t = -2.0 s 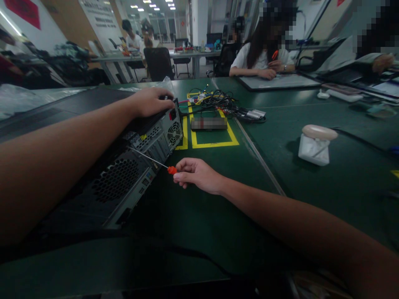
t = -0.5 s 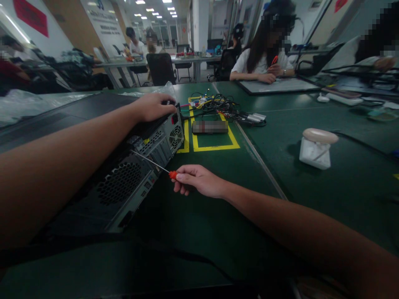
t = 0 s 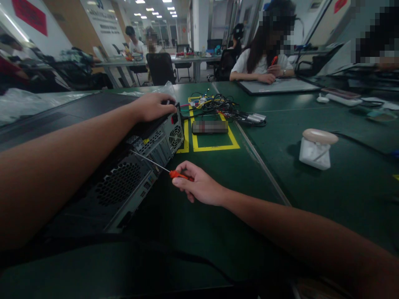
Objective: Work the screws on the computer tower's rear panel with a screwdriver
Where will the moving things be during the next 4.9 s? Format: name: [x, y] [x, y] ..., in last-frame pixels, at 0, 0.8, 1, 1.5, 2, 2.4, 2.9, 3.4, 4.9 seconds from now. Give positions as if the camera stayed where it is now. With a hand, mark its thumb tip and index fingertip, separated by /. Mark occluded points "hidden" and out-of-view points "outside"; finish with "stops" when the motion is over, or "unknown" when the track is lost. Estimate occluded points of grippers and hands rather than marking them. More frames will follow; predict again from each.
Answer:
right hand: [167, 183]/[176, 177] [169, 180]/[175, 181] [168, 186]/[179, 178] [174, 178]/[176, 178] [174, 178]/[181, 175] [174, 178]/[181, 176] [176, 174]/[178, 177] [174, 179]/[181, 175] [174, 179]/[180, 174]

